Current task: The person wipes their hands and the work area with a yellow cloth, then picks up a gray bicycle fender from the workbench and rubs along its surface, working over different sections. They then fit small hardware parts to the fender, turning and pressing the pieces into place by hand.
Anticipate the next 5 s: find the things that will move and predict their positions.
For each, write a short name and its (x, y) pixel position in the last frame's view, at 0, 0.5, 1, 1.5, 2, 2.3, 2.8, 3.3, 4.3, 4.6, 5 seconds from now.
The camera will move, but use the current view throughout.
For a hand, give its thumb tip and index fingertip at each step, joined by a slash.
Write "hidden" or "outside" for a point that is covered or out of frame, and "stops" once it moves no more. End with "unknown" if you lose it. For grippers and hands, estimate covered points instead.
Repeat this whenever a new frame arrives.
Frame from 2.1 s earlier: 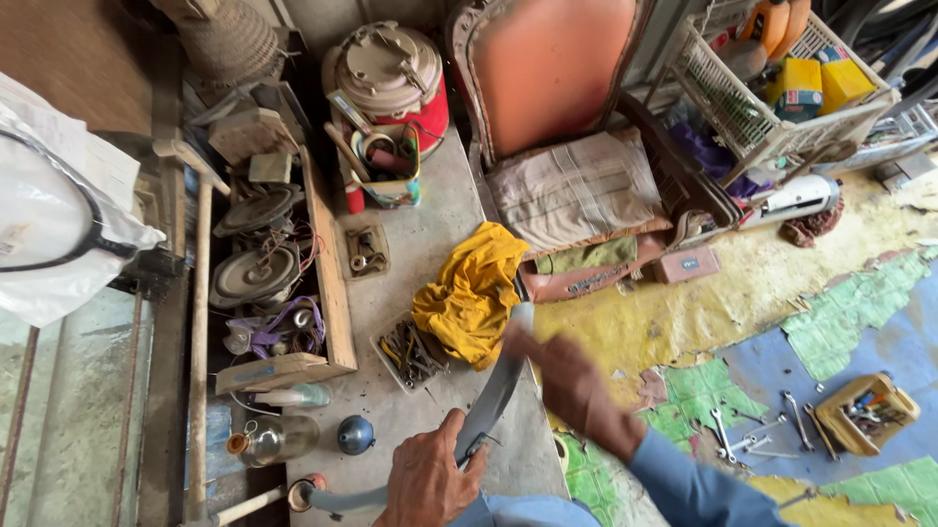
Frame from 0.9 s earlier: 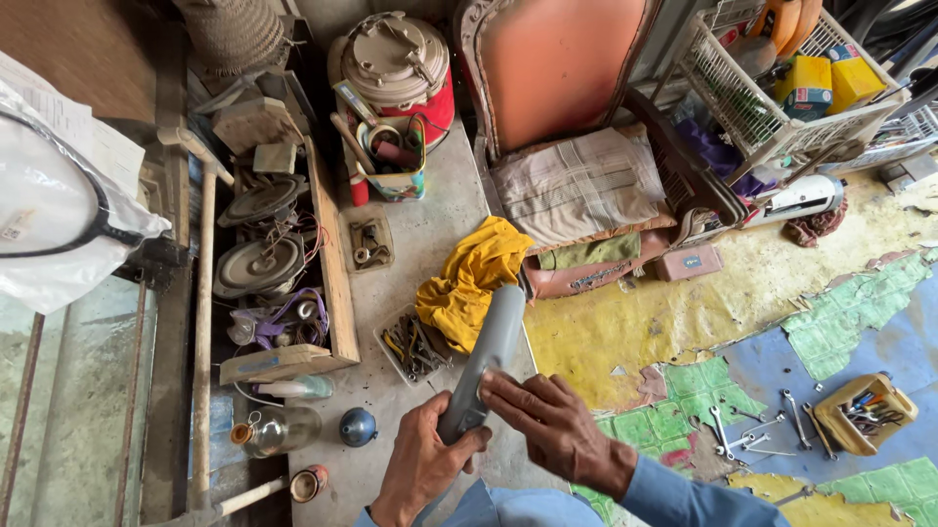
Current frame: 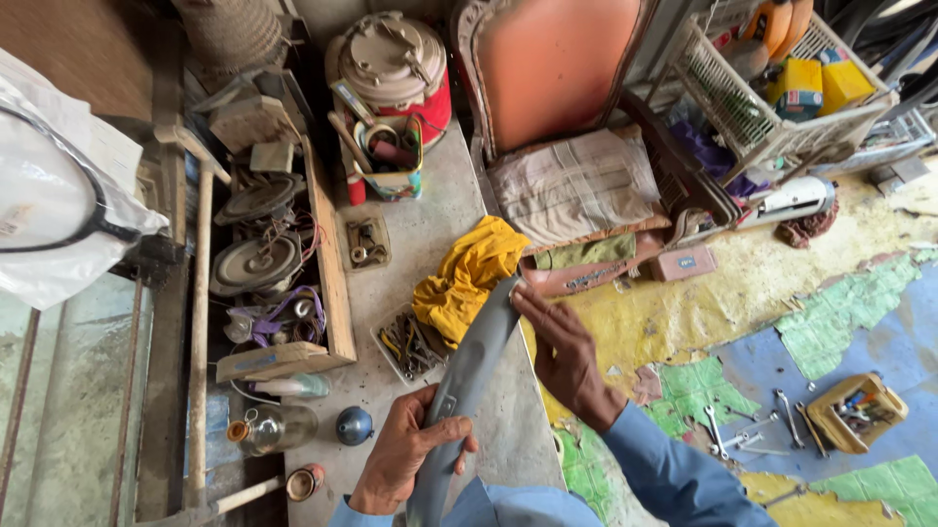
gray bicycle fender: (451, 407) (452, 414) (463, 410) (483, 428) (495, 445) (483, 437) (491, 450) (483, 452) (483, 439) (485, 430) (483, 429)
small piece of sandpaper: (517, 291) (514, 310) (480, 376) (495, 388) (563, 311) (564, 319) (540, 312) (536, 331) (516, 377) (524, 347) (522, 350)
left hand: (467, 422)/(468, 412) (466, 434)/(468, 415) (478, 444)/(479, 424) (496, 459)/(494, 439) (509, 467)/(483, 442) (491, 461)/(470, 447) (495, 484)/(471, 464) (490, 474)/(467, 459) (487, 461)/(469, 429) (479, 463)/(468, 430) (473, 458)/(466, 428)
right hand: (542, 342)/(515, 314) (539, 349)/(515, 319) (510, 376)/(496, 355) (545, 411)/(505, 382) (578, 352)/(570, 318) (574, 338)/(566, 316) (544, 338)/(538, 316) (564, 354)/(545, 333) (550, 406)/(517, 372) (546, 391)/(515, 369) (548, 386)/(513, 360)

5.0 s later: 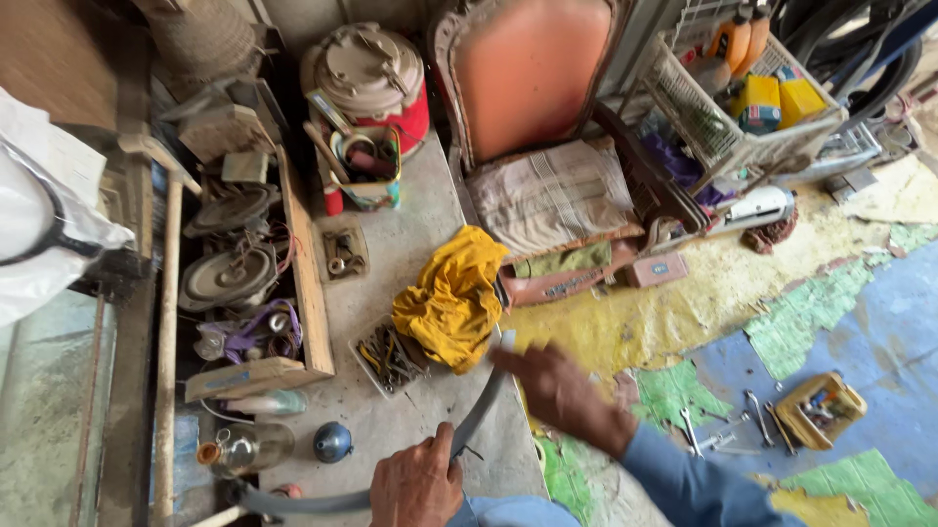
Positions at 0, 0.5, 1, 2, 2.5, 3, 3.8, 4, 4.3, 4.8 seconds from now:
gray bicycle fender: (462, 435) (455, 440) (447, 441) (422, 395) (439, 398) (446, 423) (457, 418) (458, 421) (453, 418) (449, 415)
small piece of sandpaper: (498, 354) (491, 356) (506, 321) (460, 336) (448, 384) (483, 331) (467, 365) (499, 313) (465, 379) (473, 373)
left hand: (452, 464)/(444, 435) (469, 462)/(443, 451) (464, 468)/(455, 459) (431, 414)/(431, 405) (461, 429)/(458, 414) (470, 439)/(455, 436) (474, 435)/(448, 420) (478, 438)/(452, 426) (475, 438)/(454, 430) (471, 437)/(460, 429)
right hand: (524, 390)/(489, 365) (525, 375)/(501, 344) (523, 356)/(500, 332) (498, 385)/(462, 339) (493, 400)/(456, 372) (514, 371)/(476, 344) (512, 377)/(473, 353) (516, 358)/(481, 332) (508, 389)/(468, 366) (515, 408)/(478, 363)

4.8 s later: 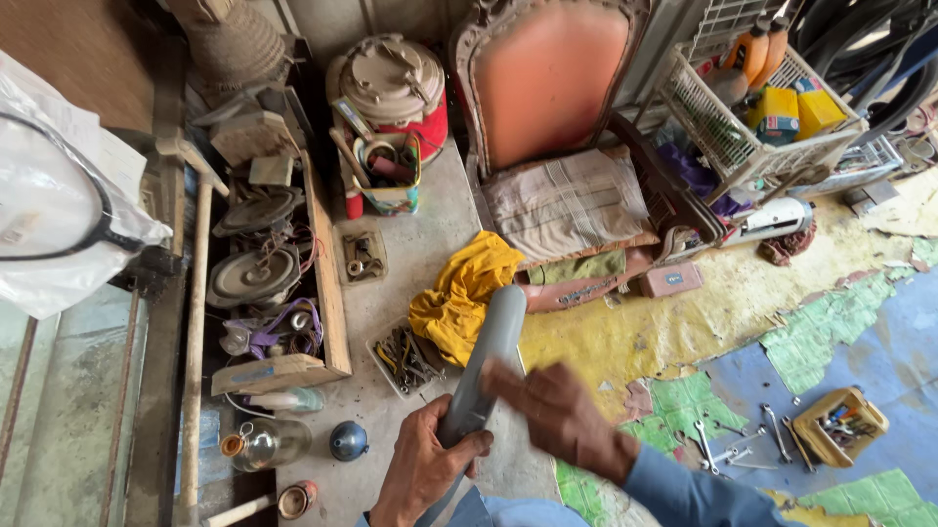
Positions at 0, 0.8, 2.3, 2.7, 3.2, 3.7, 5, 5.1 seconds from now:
gray bicycle fender: (466, 414) (453, 413) (455, 408) (458, 403) (468, 385) (456, 381) (471, 388) (473, 395)
small piece of sandpaper: (491, 373) (472, 382) (508, 321) (490, 365) (483, 367) (475, 364) (477, 398) (487, 382)
left hand: (488, 437)/(477, 429) (471, 433)/(471, 417) (468, 433)/(468, 415) (433, 398)/(466, 398) (446, 388)/(467, 394) (442, 358)/(461, 374) (460, 367)/(474, 378) (462, 367)/(477, 376)
right hand: (532, 409)/(496, 364) (515, 405)/(477, 383) (526, 373)/(500, 341) (517, 406)/(491, 376) (516, 412)/(483, 382) (495, 409)/(471, 373) (517, 425)/(479, 399) (521, 424)/(486, 396)

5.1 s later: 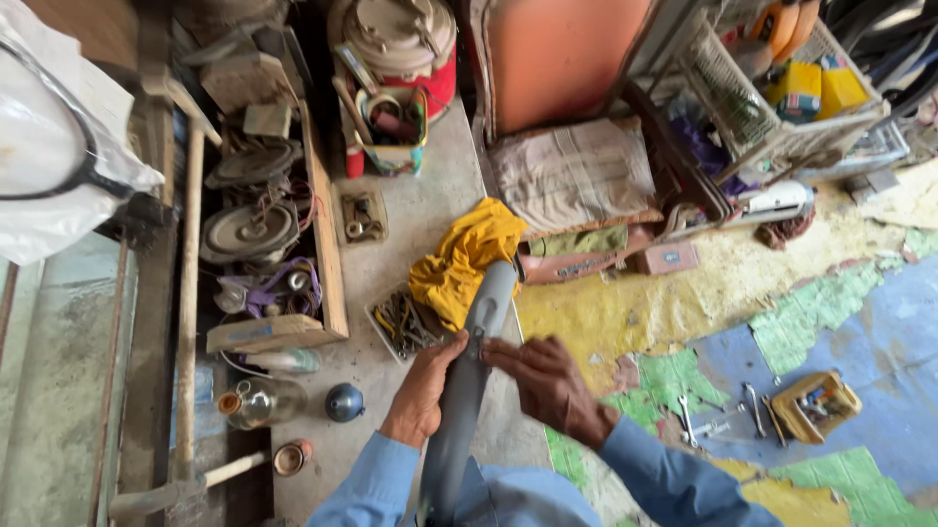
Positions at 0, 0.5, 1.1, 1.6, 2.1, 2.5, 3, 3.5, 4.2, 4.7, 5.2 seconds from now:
small piece of sandpaper: (487, 350) (477, 379) (486, 341) (509, 302) (515, 290) (521, 291) (518, 303) (517, 306) (487, 346) (460, 414) (462, 419)
right hand: (519, 393)/(486, 363) (517, 401)/(487, 377) (521, 367)/(493, 334) (537, 339)/(511, 304) (534, 329)/(510, 299) (546, 329)/(523, 296) (542, 337)/(517, 302) (542, 336)/(517, 301) (521, 380)/(488, 340) (499, 429)/(466, 395) (499, 436)/(463, 408)

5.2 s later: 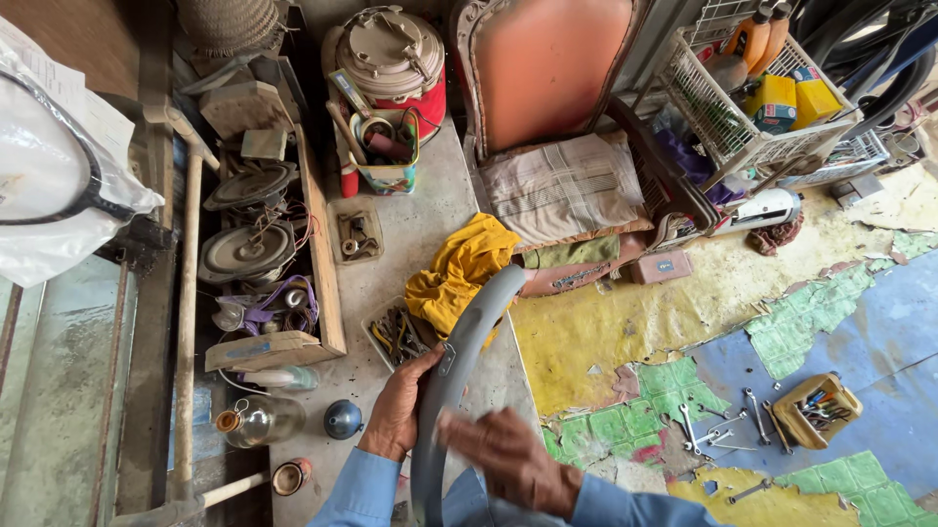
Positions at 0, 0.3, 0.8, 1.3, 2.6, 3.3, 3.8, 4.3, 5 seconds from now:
gray bicycle fender: (453, 367) (460, 368) (457, 366) (464, 370) (457, 369) (416, 352) (464, 355) (418, 333) (424, 352)
small piece of sandpaper: (446, 426) (490, 330) (473, 363) (453, 424) (542, 279) (479, 342) (521, 287) (456, 409) (484, 365)
left hand: (437, 347)/(450, 359) (446, 347)/(460, 356) (443, 346)/(458, 356) (451, 350)/(464, 358) (438, 351)/(456, 363) (391, 345)/(410, 349) (441, 361)/(455, 380) (395, 337)/(415, 346) (391, 354)/(417, 335)
right hand: (483, 443)/(446, 415) (512, 375)/(486, 337) (495, 404)/(470, 364) (492, 438)/(457, 424) (562, 306)/(547, 279) (497, 365)/(483, 344) (537, 300)/(529, 283) (464, 431)/(456, 407) (498, 382)/(489, 363)

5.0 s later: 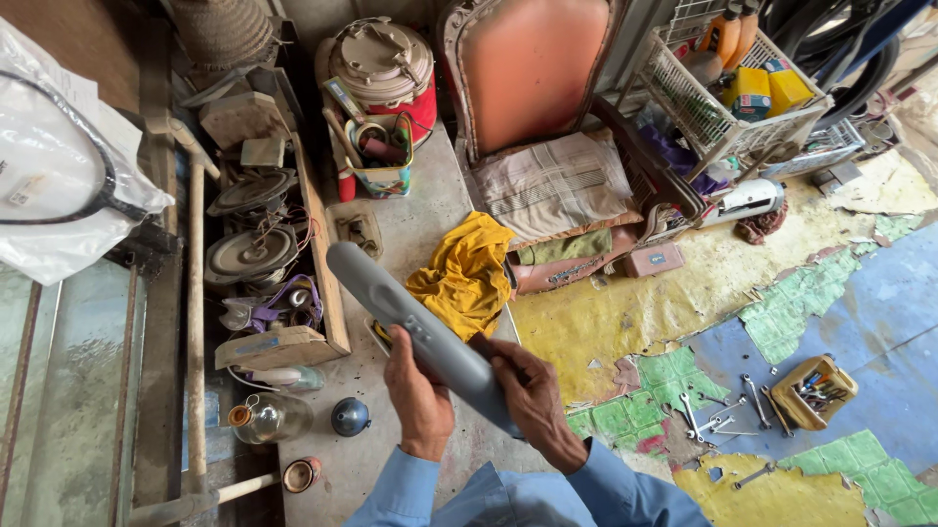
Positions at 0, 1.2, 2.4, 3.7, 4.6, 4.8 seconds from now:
gray bicycle fender: (424, 335) (483, 342) (472, 349) (477, 353) (489, 351) (490, 348)
small piece of sandpaper: (481, 346) (525, 298) (502, 304) (492, 355) (495, 362) (506, 350)
left hand: (392, 336)/(415, 320) (463, 334)/(479, 353) (449, 336)/(467, 349) (459, 340)/(469, 369) (470, 341)/(463, 379) (471, 337)/(456, 378)
right hand: (495, 361)/(486, 343) (556, 316)/(532, 287) (519, 351)/(492, 320) (527, 381)/(492, 337) (536, 375)/(504, 346) (540, 379)/(508, 355)

